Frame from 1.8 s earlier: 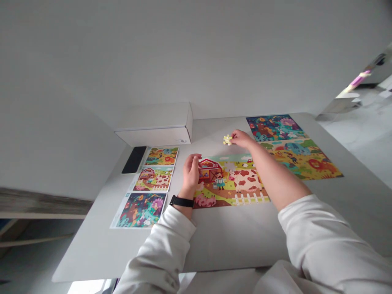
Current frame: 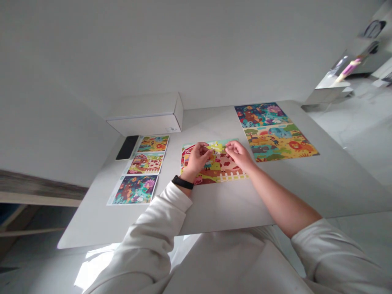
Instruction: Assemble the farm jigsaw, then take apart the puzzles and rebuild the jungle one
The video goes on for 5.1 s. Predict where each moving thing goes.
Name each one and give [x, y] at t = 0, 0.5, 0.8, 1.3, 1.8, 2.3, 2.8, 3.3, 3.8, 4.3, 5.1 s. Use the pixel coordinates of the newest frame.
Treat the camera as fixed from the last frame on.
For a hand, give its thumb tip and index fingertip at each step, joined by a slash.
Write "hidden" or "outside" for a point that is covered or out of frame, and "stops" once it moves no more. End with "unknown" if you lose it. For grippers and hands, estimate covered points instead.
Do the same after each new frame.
yellow-green jigsaw piece: [217, 148] [223, 146] [219, 140] [217, 150] [217, 150] [217, 151] hidden hidden hidden hidden hidden
farm jigsaw puzzle: [214, 164] [214, 164] [214, 164] [214, 164] [214, 164] [214, 164] [214, 164] [214, 164] [213, 161] [212, 145] [214, 123]
left hand: [213, 151]/[207, 147] [208, 150]/[207, 145] [204, 152]/[205, 145] [211, 156]/[214, 150] [213, 159]/[216, 152] [215, 160]/[217, 156] [217, 163]/[218, 155] [212, 170]/[212, 156] [192, 184]/[198, 174] [197, 163]/[202, 159] [202, 136]/[204, 134]
right hand: [224, 149]/[226, 147] [226, 147]/[226, 143] [223, 141]/[223, 139] [221, 150]/[219, 147] [221, 149]/[219, 146] [222, 149]/[220, 146] [221, 153]/[217, 153] [227, 160]/[220, 157] [240, 178]/[232, 173] [238, 156]/[231, 154] [235, 133]/[229, 130]

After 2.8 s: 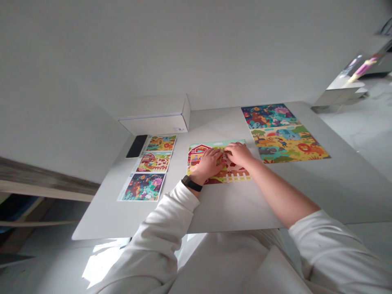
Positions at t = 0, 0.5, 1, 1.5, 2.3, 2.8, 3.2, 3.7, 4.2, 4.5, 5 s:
farm jigsaw puzzle: [220, 165] [220, 165] [220, 162] [220, 145] [221, 123] stops
left hand: [223, 164]/[224, 155] [218, 170]/[218, 157] [198, 183]/[204, 174] [204, 163]/[208, 159] [208, 137]/[211, 134] [216, 157]/[220, 152] [216, 167]/[219, 161] [217, 169]/[220, 164] [216, 169]/[220, 164] [217, 169]/[220, 165] [211, 143]/[210, 135]
right hand: [227, 153]/[224, 154] [233, 161]/[227, 157] [246, 180]/[238, 174] [245, 157]/[238, 155] [242, 134]/[236, 131] [238, 155]/[233, 151] [241, 168]/[236, 164] [242, 167]/[236, 164] [241, 167]/[236, 164] [241, 166]/[236, 165] [254, 144]/[249, 137]

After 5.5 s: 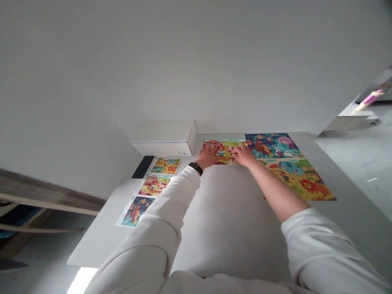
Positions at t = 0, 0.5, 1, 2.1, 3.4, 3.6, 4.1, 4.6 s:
farm jigsaw puzzle: [224, 152] [224, 158] [219, 196] [223, 195] [220, 202] [220, 202] [222, 199] [222, 200]
left hand: [217, 157]/[217, 148] [217, 165]/[215, 154] [207, 212]/[209, 193] [225, 166]/[224, 162] [202, 178]/[204, 175] [204, 174]/[205, 171] [203, 200]/[203, 182] [200, 208]/[206, 190]
right hand: [233, 155]/[232, 149] [231, 163]/[231, 158] [231, 208]/[229, 195] [172, 256]/[151, 254] [235, 181]/[236, 178] [238, 179]/[237, 177] [240, 182]/[237, 179] [225, 178]/[225, 174]

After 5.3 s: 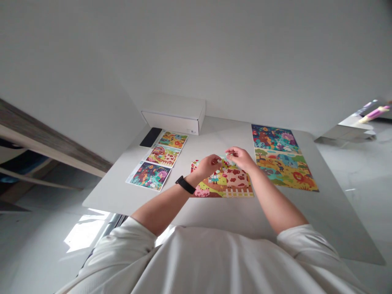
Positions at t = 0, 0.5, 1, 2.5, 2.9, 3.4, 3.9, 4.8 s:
farm jigsaw puzzle: [222, 179] [221, 179] [220, 181] [222, 172] [222, 173] [221, 172] [220, 171] [218, 174]
left hand: [222, 165]/[221, 162] [211, 164]/[212, 157] [220, 159]/[219, 156] [225, 156]/[225, 155] [218, 162]/[217, 161] [215, 160]/[214, 160] [198, 160]/[196, 153] [207, 150]/[203, 147]
right hand: [225, 156]/[225, 153] [231, 157]/[230, 155] [228, 162]/[228, 160] [231, 159]/[229, 154] [227, 164]/[226, 159] [229, 161]/[227, 157] [240, 170]/[241, 166] [241, 180]/[244, 176]

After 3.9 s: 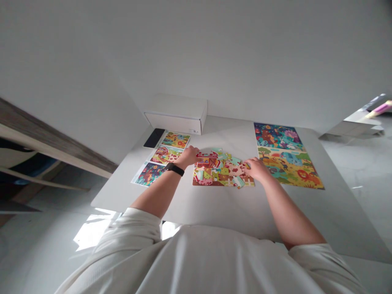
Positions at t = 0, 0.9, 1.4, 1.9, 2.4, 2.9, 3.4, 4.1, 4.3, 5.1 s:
farm jigsaw puzzle: [223, 170] [222, 173] [223, 175] [224, 176] [224, 177] [224, 176] [223, 176] [224, 176] [224, 176] [226, 179]
left hand: [201, 160]/[199, 153] [210, 150]/[206, 146] [223, 158]/[218, 156] [223, 158]/[217, 156] [226, 159]/[222, 160] [216, 156]/[214, 156] [218, 172]/[220, 165] [218, 172]/[220, 165] [217, 172]/[219, 163] [219, 167]/[218, 165]
right hand: [243, 169]/[244, 165] [245, 179]/[247, 175] [228, 162]/[229, 160] [232, 162]/[233, 161] [229, 162]/[231, 160] [230, 168]/[230, 159] [219, 156]/[220, 147] [230, 151]/[231, 148] [225, 160]/[224, 156] [226, 156]/[228, 154]

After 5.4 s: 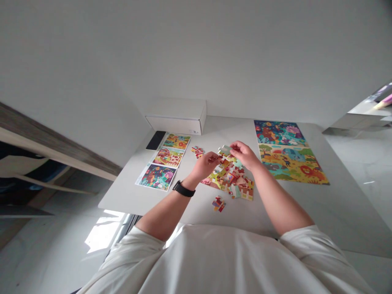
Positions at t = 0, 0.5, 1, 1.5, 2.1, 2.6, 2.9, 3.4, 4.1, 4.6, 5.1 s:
farm jigsaw puzzle: [227, 177] [226, 176] [225, 178] [225, 178] [222, 178] [224, 182] [220, 179] [212, 178] [213, 177] [215, 173] [217, 176]
pale green jigsaw piece: [225, 149] [213, 145] stops
left hand: [220, 161]/[218, 161] [218, 155]/[213, 156] [211, 157]/[209, 152] [224, 165]/[218, 167] [196, 166]/[194, 162] [204, 176]/[203, 168] [195, 167]/[195, 159] [198, 163]/[199, 154] [201, 180]/[200, 180] [206, 167]/[205, 162] [201, 163]/[200, 156]
right hand: [228, 151]/[230, 149] [230, 152]/[229, 153] [229, 157]/[232, 156] [232, 153]/[235, 153] [260, 178]/[259, 174] [259, 187]/[256, 182] [248, 185]/[247, 178] [214, 182]/[212, 174] [218, 182]/[216, 181] [217, 170]/[217, 169] [224, 162]/[223, 157]

